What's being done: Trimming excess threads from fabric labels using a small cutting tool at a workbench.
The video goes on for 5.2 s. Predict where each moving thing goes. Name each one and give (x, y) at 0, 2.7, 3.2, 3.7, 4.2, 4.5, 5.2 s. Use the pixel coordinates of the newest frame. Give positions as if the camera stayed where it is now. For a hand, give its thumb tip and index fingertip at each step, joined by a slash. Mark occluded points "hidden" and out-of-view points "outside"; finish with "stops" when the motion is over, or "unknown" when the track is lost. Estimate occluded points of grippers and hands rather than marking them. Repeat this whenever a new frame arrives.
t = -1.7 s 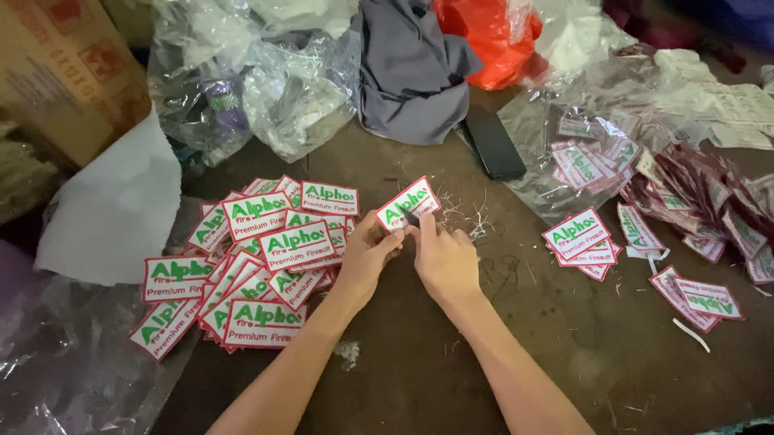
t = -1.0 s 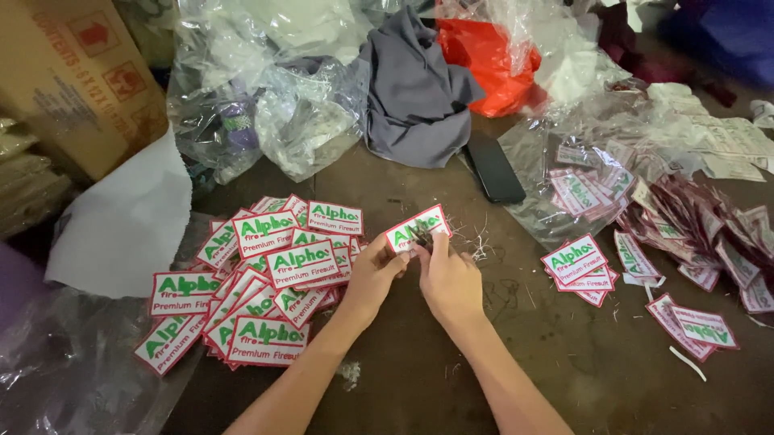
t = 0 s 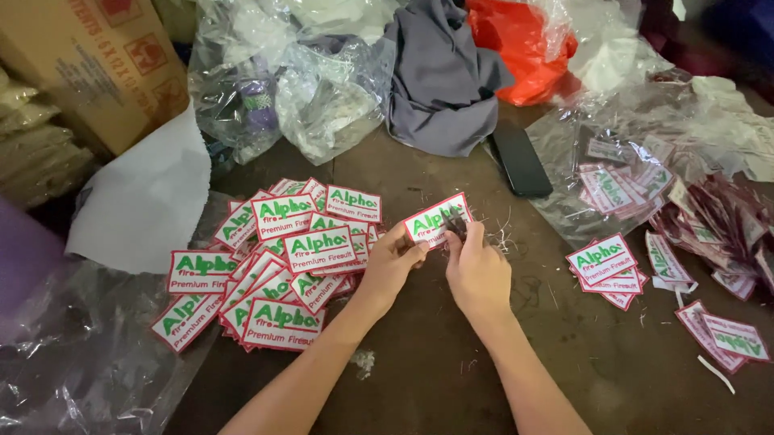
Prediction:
red-bordered Alpha fabric label: (438, 221) hidden hidden hidden (446, 231) (461, 209) (474, 216)
small black thread snips: (456, 225) hidden hidden hidden (506, 222) (507, 220) (532, 225)
left hand: (426, 246)/(422, 221) outside outside outside (405, 287)/(393, 256) (475, 214)/(459, 206) (461, 203)/(470, 210)

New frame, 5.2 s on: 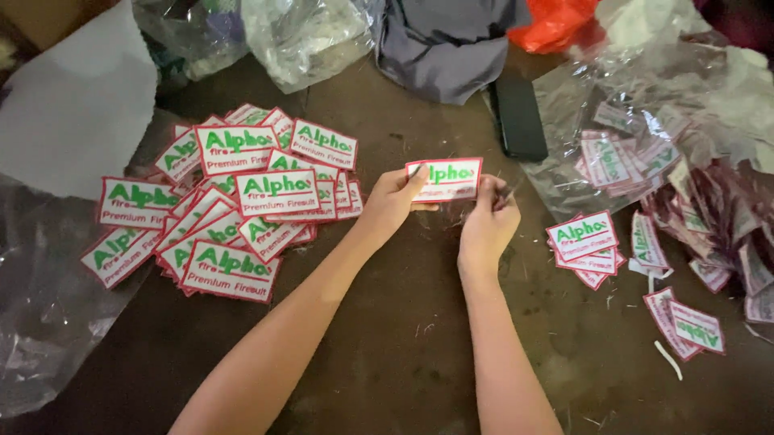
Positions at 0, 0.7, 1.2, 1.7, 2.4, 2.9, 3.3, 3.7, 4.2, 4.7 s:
red-bordered Alpha fabric label: (444, 180) (226, 132) (219, 157) stops
red-bordered Alpha fabric label: (582, 236) (582, 236) (582, 236) (606, 249) (480, 160) (464, 140) (478, 142) stops
small black thread snips: (503, 198) (513, 199) (509, 197) (510, 198) (532, 200) (471, 163) stops
left hand: (429, 165)/(439, 173) (231, 138)/(234, 102) (560, 256)/(566, 250) (578, 256)/(581, 235) (461, 161)/(456, 154) (431, 137)/(439, 138) (445, 136)/(444, 134) (457, 144)/(460, 140) (457, 141)/(461, 141) (447, 139)/(451, 138)
right hand: (485, 180)/(477, 182) (507, 187)/(490, 192) (502, 188)/(490, 198) (509, 187)/(493, 194) (520, 183)/(511, 187) (464, 174)/(482, 156) (457, 172)/(474, 164) (457, 177)/(471, 177) stops

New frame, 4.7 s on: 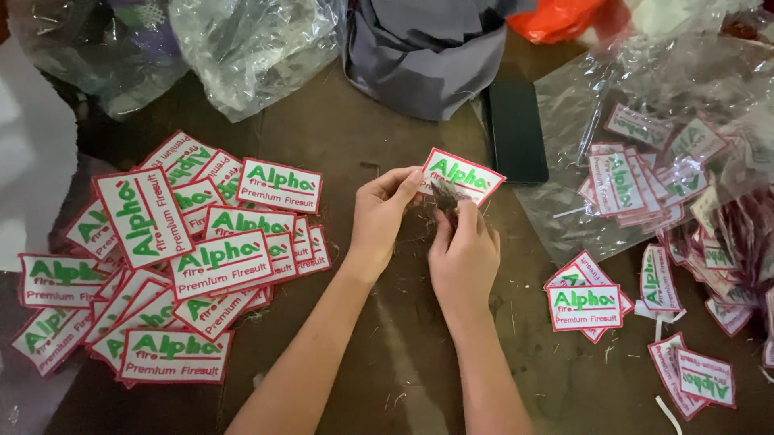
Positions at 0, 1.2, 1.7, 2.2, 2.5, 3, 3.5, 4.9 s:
left hand: (421, 174)/(426, 169) (431, 181)/(438, 178) (437, 188)/(446, 182) (441, 192)/(444, 172) (435, 191)/(440, 171) (431, 191)/(436, 172) (433, 197)/(442, 178) (435, 193)/(440, 171)
right hand: (438, 213)/(454, 212) (439, 210)/(454, 208) (448, 209)/(456, 206) (459, 212)/(460, 207) (450, 212)/(456, 212) (441, 215)/(451, 216) stops

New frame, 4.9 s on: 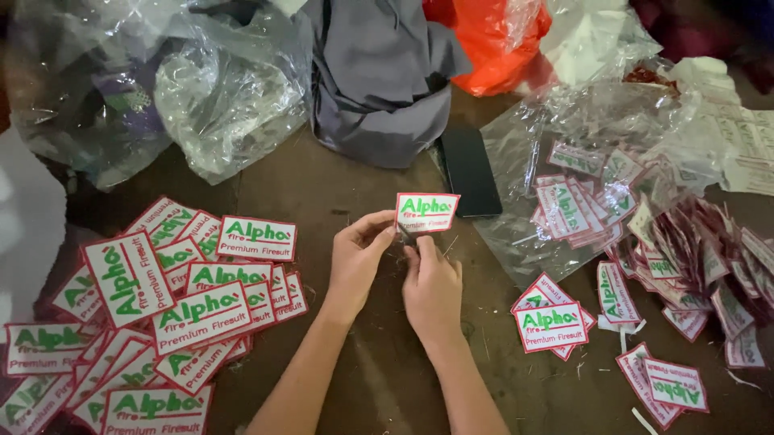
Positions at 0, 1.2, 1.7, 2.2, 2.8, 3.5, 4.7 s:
red-bordered Alpha fabric label: (427, 211) (395, 208) (401, 213) (398, 210) (403, 221) (400, 226) (395, 227)
small black thread snips: (409, 239) (413, 236) (414, 234) (409, 237) (420, 236) (435, 235) (410, 247)
left hand: (396, 230)/(399, 210) (394, 224)/(398, 216) (396, 224)/(396, 218) (394, 221)/(392, 209) (396, 230)/(390, 211) (391, 237)/(394, 223) (386, 237)/(390, 229)
right hand: (406, 249)/(411, 252) (407, 252)/(420, 259) (414, 248)/(419, 252) (402, 251)/(414, 252) (411, 246)/(426, 246) (422, 243)/(436, 243) (405, 251)/(411, 252)

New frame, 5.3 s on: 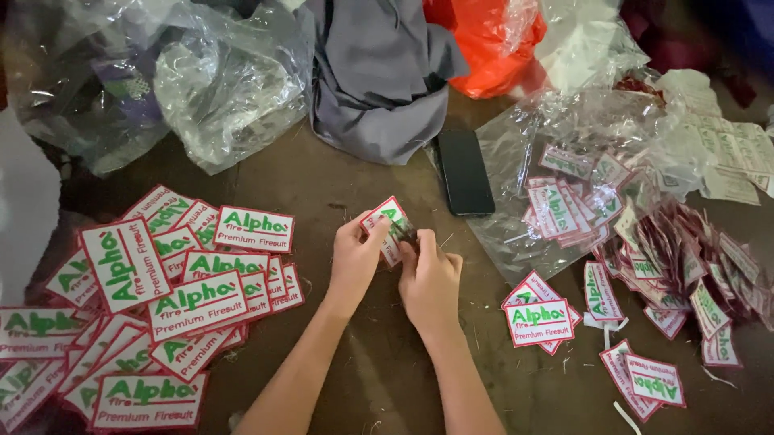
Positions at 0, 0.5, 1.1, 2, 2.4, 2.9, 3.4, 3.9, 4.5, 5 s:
red-bordered Alpha fabric label: (388, 231) (394, 236) (392, 226) (424, 223) (422, 227) (421, 220) (425, 222) (427, 229) (422, 231) (419, 220)
small black thread snips: (408, 236) (414, 235) (438, 224) (419, 228) (445, 228) (416, 231) (416, 231) (414, 235) (412, 236) (420, 233)
left hand: (385, 227)/(394, 232) (387, 224)/(393, 236) (382, 221)/(392, 236) (399, 225)/(410, 221) (404, 225)/(415, 223) (401, 219)/(411, 218) (409, 226)/(416, 223) (404, 227)/(417, 228) (393, 220)/(408, 226) (392, 217)/(400, 211)
right hand: (404, 246)/(412, 246) (416, 241)/(419, 250) (427, 235)/(436, 236) (411, 242)/(426, 245) (434, 238)/(441, 242) (408, 244)/(424, 242) (415, 241)/(423, 248) (410, 243)/(426, 249) (410, 244)/(422, 255) (409, 241)/(429, 246)

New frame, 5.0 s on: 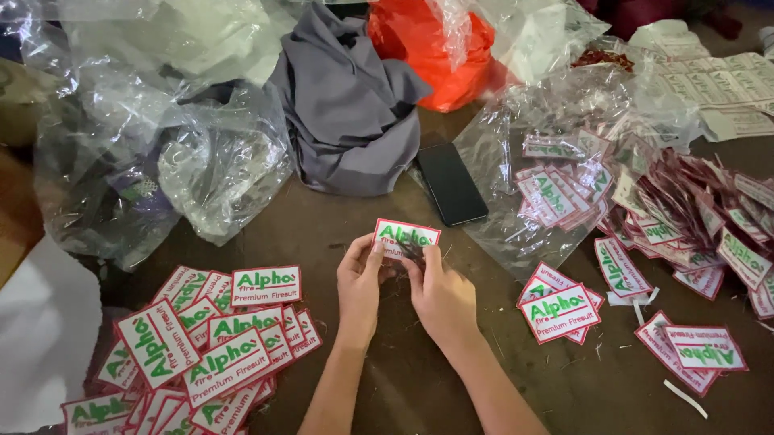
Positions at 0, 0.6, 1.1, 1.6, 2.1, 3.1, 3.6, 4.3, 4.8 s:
red-bordered Alpha fabric label: (406, 240) (412, 238) (406, 234) (407, 233) (404, 238) (380, 213) stops
small black thread snips: (412, 251) (422, 245) (411, 250) (421, 247) (455, 244) (411, 248) (416, 251) (416, 250) (407, 253)
left hand: (380, 244)/(387, 236) (395, 249)/(394, 235) (393, 251)/(386, 233) (391, 250)/(383, 235) (400, 249)/(387, 227) (384, 245)/(390, 235) (389, 248)/(395, 238) (384, 244)/(391, 236) (380, 239)/(385, 231)
right hand: (404, 262)/(424, 262) (412, 255)/(428, 257) (403, 259)/(421, 260) (422, 257)/(429, 258) (434, 242)/(429, 253) (409, 258)/(424, 253) (413, 258)/(427, 253) (417, 258)/(423, 256) (406, 262)/(416, 259)

